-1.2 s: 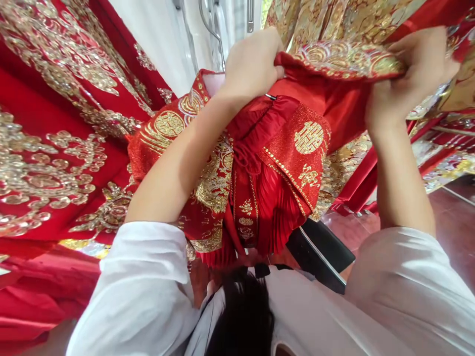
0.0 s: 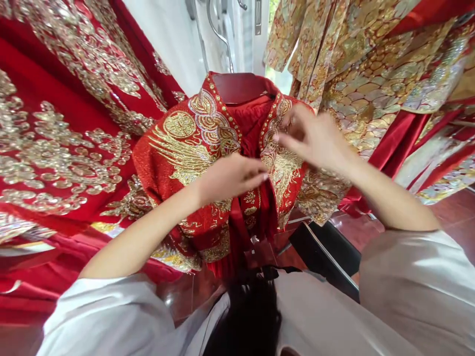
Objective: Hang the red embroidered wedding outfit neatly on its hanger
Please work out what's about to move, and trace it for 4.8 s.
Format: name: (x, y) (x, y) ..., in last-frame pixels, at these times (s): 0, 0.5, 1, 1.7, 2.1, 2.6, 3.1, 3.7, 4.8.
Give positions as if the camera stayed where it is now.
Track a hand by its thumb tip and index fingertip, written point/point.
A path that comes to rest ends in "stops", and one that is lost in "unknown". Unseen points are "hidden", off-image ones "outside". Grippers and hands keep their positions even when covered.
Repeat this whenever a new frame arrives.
red jacket with gold phoenix embroidery: (223, 158) (235, 167) (241, 166) (237, 161) (229, 174) (233, 164) stops
left hand: (258, 179)/(260, 181) (187, 58)/(169, 91) (189, 121)/(173, 133) (223, 203)/(217, 194) (251, 232)/(251, 239) (248, 212)/(239, 207) (304, 149)/(311, 97) (237, 199)/(219, 192) (221, 242)/(224, 244)
right hand: (277, 139)/(278, 124) (255, 69)/(283, 83) (293, 107)/(293, 121) (271, 195)/(269, 183) (252, 209)/(241, 202) (319, 201)/(315, 200) (338, 120)/(351, 136) (272, 202)/(276, 194) (270, 235)/(272, 233)

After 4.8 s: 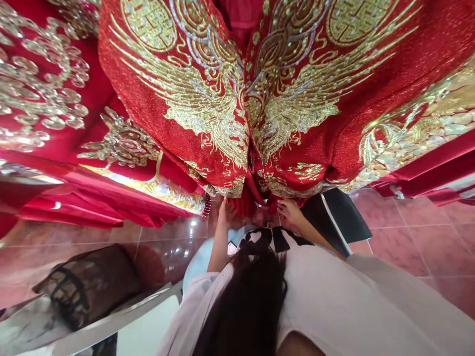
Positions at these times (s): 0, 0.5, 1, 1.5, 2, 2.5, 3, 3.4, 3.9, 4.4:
red jacket with gold phoenix embroidery: (246, 109) (252, 113) (252, 117) (252, 118) (252, 119) (251, 118) (241, 116) (243, 114) (248, 113) (248, 109)
left hand: (228, 197)/(231, 199) (243, 200)/(240, 200) (256, 199)/(253, 198) (256, 194)/(260, 194) (256, 193)/(260, 192) (257, 193)/(256, 190) (260, 193)/(253, 189) (260, 196)/(253, 193) (253, 195)/(254, 199) (253, 191)/(255, 193)
right hand: (278, 200)/(281, 198) (274, 202)/(277, 197) (266, 200)/(269, 193) (264, 200)/(267, 195) (263, 201)/(266, 195) (263, 199)/(266, 196) (267, 199)/(267, 204) (261, 195)/(261, 205) (254, 199)/(256, 204) (253, 189)/(252, 194)

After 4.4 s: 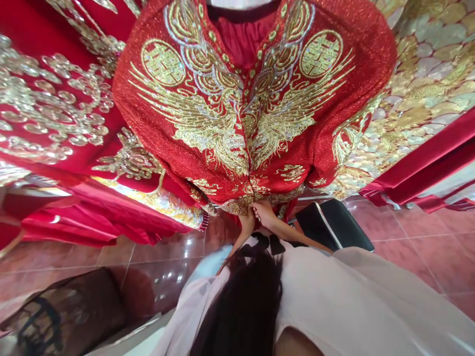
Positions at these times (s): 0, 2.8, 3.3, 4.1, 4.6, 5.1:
right hand: (250, 200)/(249, 206) (244, 159)/(241, 165) (237, 111)/(235, 111) outside/(334, 21) outside/(329, 17) (362, 39)/(345, 45)

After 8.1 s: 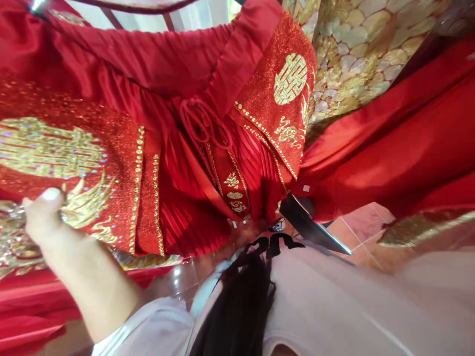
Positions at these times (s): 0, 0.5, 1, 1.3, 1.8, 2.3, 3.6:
red pleated embroidered skirt: hidden hidden (208, 141) (217, 149) (216, 152) (219, 172) (217, 172)

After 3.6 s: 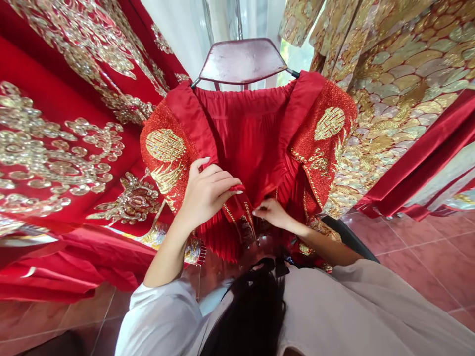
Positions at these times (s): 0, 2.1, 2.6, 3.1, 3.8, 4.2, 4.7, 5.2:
red pleated embroidered skirt: (249, 183) (243, 207) (253, 209) (252, 200) (251, 190) (258, 186) (263, 176) (246, 178)
clothes hanger with metal hook: (243, 61) (243, 61) (243, 58) (241, 59) (238, 61) (238, 61) (239, 64) (233, 64)
right hand: (251, 214)/(255, 218) (324, 142)/(315, 138) (354, 90)/(338, 124) unknown

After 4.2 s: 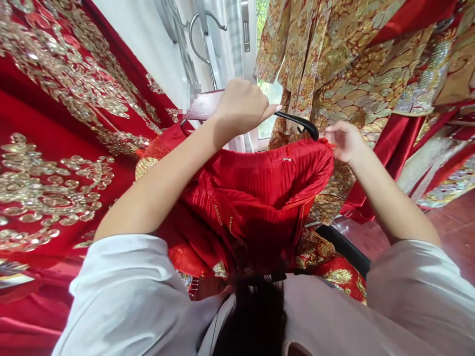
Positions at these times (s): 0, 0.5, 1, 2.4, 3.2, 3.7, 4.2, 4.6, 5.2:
red pleated embroidered skirt: (245, 203) (250, 193) (232, 196) (236, 200) (238, 195) (237, 199) (237, 203) (233, 201) (234, 201)
clothes hanger with metal hook: (215, 105) (215, 106) (211, 107) (221, 106) (227, 106) (220, 105) stops
left hand: (277, 110)/(267, 117) (279, 106)/(257, 116) (275, 112)/(260, 115) (201, 112)/(192, 87) (254, 98)/(240, 98) (263, 103)/(239, 101) (235, 104)/(231, 86) (179, 131)/(171, 148) (182, 132)/(168, 150)
right hand: (318, 129)/(320, 133) (325, 95)/(330, 86) (262, 168)/(254, 174) (286, 120)/(287, 129) (267, 98)/(290, 108) (300, 115)/(317, 133) (301, 116)/(317, 135) (266, 114)/(270, 122) unknown

